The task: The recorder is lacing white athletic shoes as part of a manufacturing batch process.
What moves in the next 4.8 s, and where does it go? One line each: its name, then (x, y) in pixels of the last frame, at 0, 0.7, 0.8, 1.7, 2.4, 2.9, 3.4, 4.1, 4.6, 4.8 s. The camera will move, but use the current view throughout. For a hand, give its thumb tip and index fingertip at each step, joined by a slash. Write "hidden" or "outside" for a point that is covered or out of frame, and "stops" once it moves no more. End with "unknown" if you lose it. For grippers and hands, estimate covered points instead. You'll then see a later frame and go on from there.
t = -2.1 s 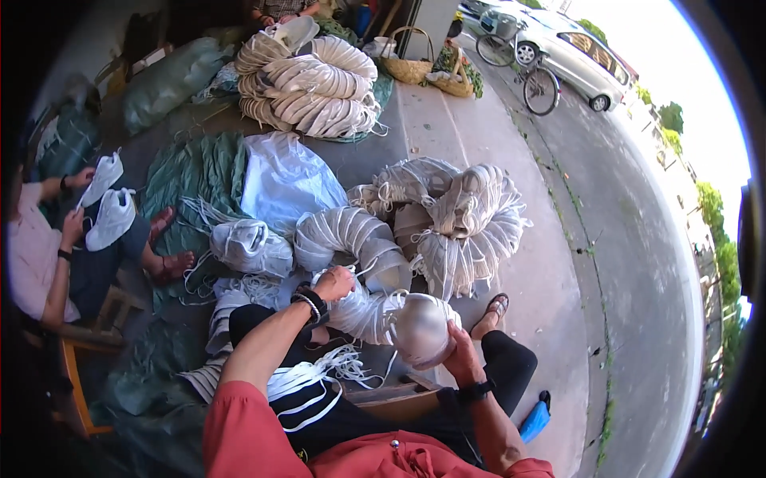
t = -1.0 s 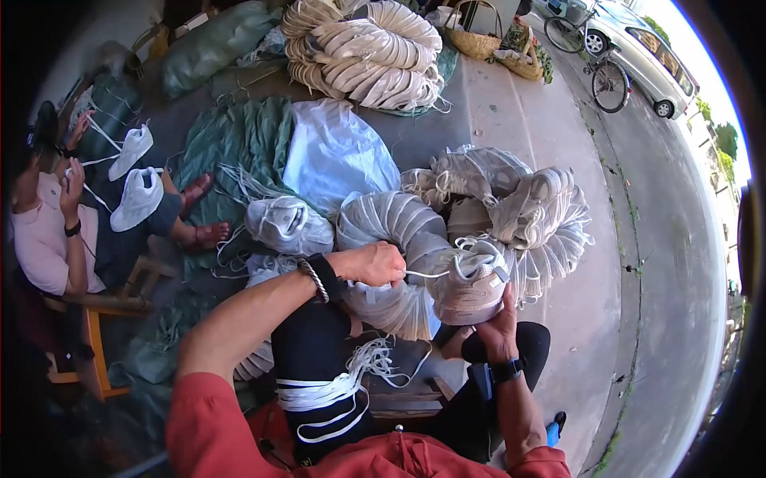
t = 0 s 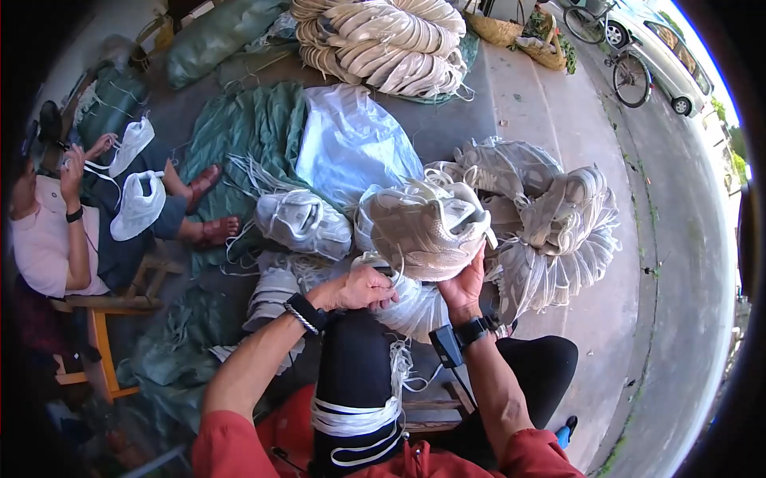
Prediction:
stack of nested white shoe uppers: (421, 249) (389, 256) (389, 259) (387, 262) (376, 262) (361, 270) (358, 266) (363, 270) (366, 272) (370, 273)
left hand: (394, 292)/(393, 303) (379, 278)/(376, 272) (380, 273)/(377, 267) (370, 276)/(362, 272) (352, 272)/(343, 267) (328, 270)/(316, 273) (316, 259)/(303, 267) (334, 266)/(346, 270) (336, 290)/(347, 287) (350, 292)/(353, 286)
right hand: (484, 241)/(459, 222) (413, 261)/(393, 255) (410, 261)/(390, 256) (381, 282)/(371, 279) (361, 292)/(369, 277) (386, 285)/(386, 280) (386, 277)/(381, 279) (376, 286)/(372, 274) (380, 292)/(371, 285) (378, 288)/(371, 284)

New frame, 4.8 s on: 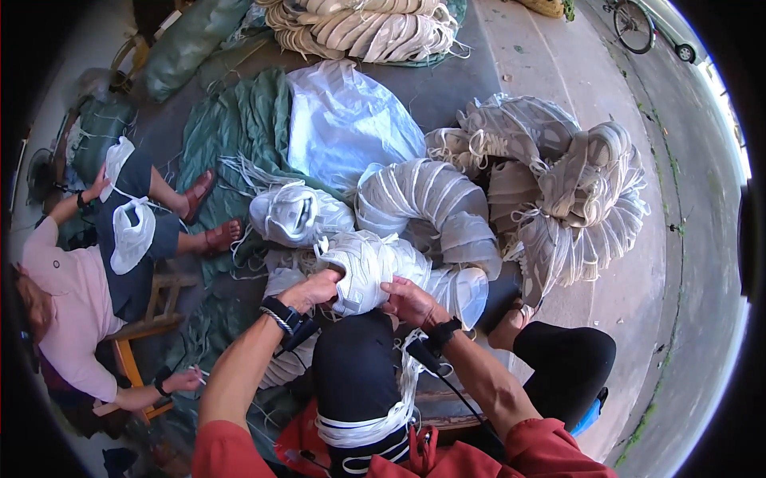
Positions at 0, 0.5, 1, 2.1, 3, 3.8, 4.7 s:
stack of nested white shoe uppers: (373, 268) (378, 266) (377, 266) (388, 259) (393, 254) (425, 254) (454, 295)
left hand: (354, 292)/(358, 283) (364, 285)/(365, 266) (365, 284)/(363, 255) (387, 284)/(386, 285) (320, 244)/(326, 246) (380, 249)/(379, 253) (394, 184)/(403, 204)
right hand: (383, 284)/(376, 279) (382, 280)/(374, 284) (380, 279)/(370, 285) (393, 265)/(380, 255) (452, 269)/(451, 282) (483, 276)/(476, 293) (538, 323)/(536, 345)

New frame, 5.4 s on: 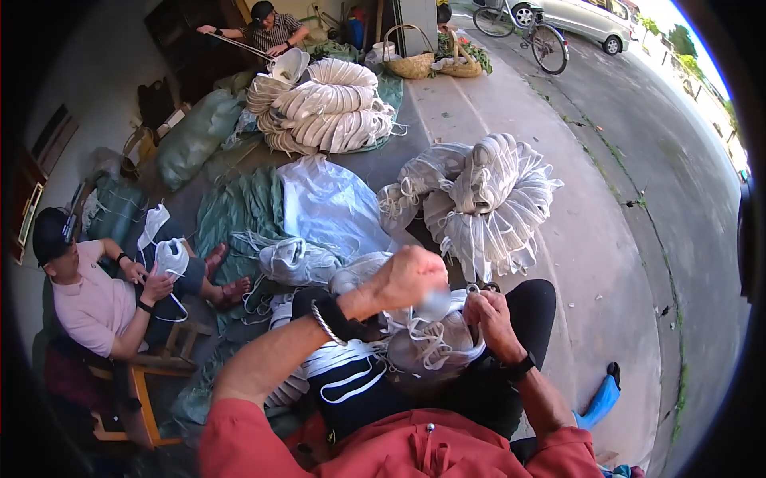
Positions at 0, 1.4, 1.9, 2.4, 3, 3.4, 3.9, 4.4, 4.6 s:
stack of nested white shoe uppers: (419, 329) (391, 324) (397, 322) (392, 325) (390, 332) (380, 322) (386, 308) stops
left hand: (443, 275)/(441, 285) (451, 433)/(442, 435) (452, 421)/(445, 421) (441, 399)/(435, 398) (418, 355)/(412, 357) (429, 339)/(416, 338) (410, 325)/(414, 342) (434, 351)/(434, 357) (446, 337)/(446, 342)
right hand: (473, 294)/(474, 316) (418, 317)/(424, 324) (442, 325)/(432, 336) (463, 376)/(474, 376) (487, 400)/(499, 414) (388, 354)/(405, 364) (429, 328)/(424, 311) (419, 337)/(414, 323) (421, 335)/(420, 327)

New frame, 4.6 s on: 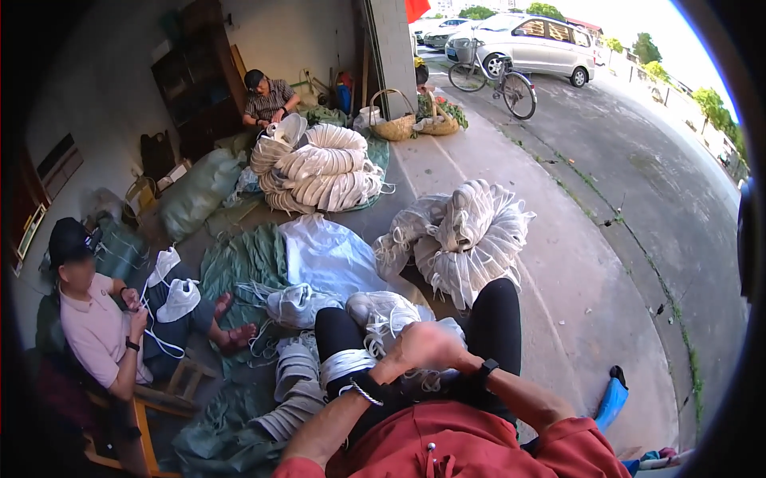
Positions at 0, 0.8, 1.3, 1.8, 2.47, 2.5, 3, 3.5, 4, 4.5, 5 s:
stack of nested white shoe uppers: (387, 320) (390, 320) (388, 317) (392, 318) (408, 350) (409, 351) (412, 338) (411, 332) (411, 331) (400, 316) (404, 333)
left hand: (441, 335)/(441, 341) (419, 344)/(418, 338) (414, 337)/(416, 350) (409, 326)/(412, 333) (419, 309)/(426, 321) (420, 309)/(427, 321) (394, 287)/(398, 297) (372, 286)/(376, 291) (368, 285)/(372, 290) (414, 331)/(419, 332) (394, 312)/(402, 314)
right hand: (421, 349)/(419, 343) (425, 341)/(421, 342) (424, 335)/(428, 335) (424, 340)/(432, 344) (441, 305)/(431, 309) (440, 305)/(431, 309) (443, 314)/(437, 322) (481, 348)/(474, 359) (486, 381)/(480, 388) (430, 289)/(422, 296) (421, 335)/(415, 331)

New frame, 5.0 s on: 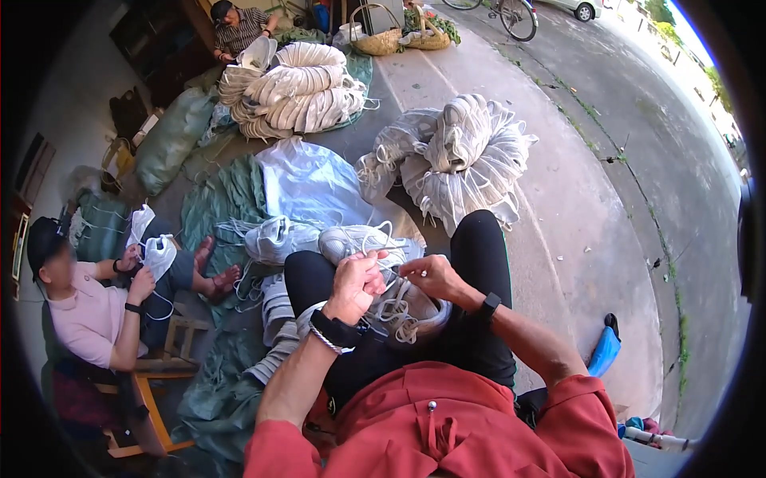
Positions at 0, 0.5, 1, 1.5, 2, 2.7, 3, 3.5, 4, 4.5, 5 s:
stack of nested white shoe uppers: (389, 275) (387, 274) (385, 284) (385, 273) (374, 260) (374, 260) (369, 256) (370, 256) (382, 276) (393, 274) (405, 276)
left hand: (375, 252)/(385, 254) (373, 245)/(381, 239) (398, 252)/(405, 238) (383, 287)/(372, 282) (401, 273)/(405, 269) (401, 269)/(404, 270) (400, 267)/(411, 266) (399, 265)/(399, 273) (396, 245)/(391, 255) (396, 228)/(399, 234) (394, 222)/(395, 223)
right hand: (409, 276)/(402, 271) (406, 271)/(405, 272) (404, 274)/(407, 278) (408, 264)/(408, 274) (412, 273)/(413, 275) (410, 263)/(414, 260) (406, 263)/(412, 260) (409, 263)/(415, 262) (415, 257)/(413, 265) (402, 297)/(416, 305) (399, 330)/(411, 332)

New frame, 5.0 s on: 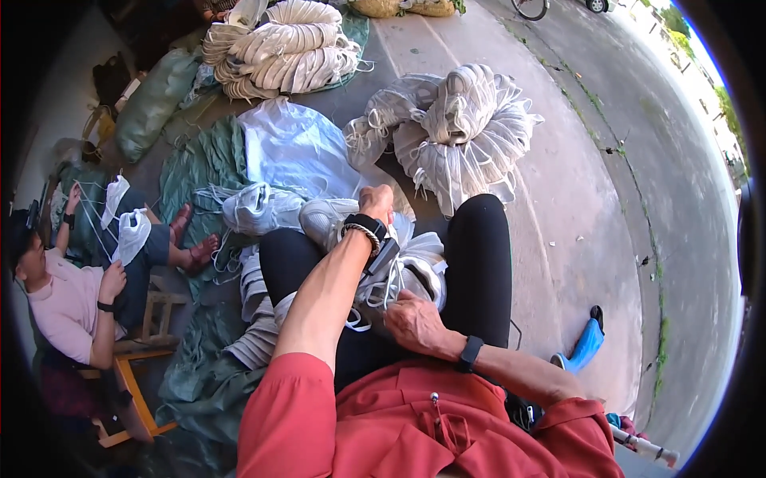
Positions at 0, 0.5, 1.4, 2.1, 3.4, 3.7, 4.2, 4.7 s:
stack of nested white shoe uppers: (395, 257) (383, 254) (386, 253) (386, 255) (312, 120) stops
left hand: (384, 196)/(386, 197) (371, 194)/(374, 202) (350, 271)/(351, 272) (347, 254)/(353, 254) (280, 288)/(255, 248) (288, 287)/(262, 249) (320, 325)/(288, 279) (312, 332)/(283, 314)
right hand: (388, 320)/(400, 322) (401, 295)/(411, 303) (407, 271)/(420, 268) (414, 262)/(423, 264) (355, 93)/(357, 100) (370, 126)/(365, 136) (426, 222)/(414, 206) (476, 280)/(464, 260)

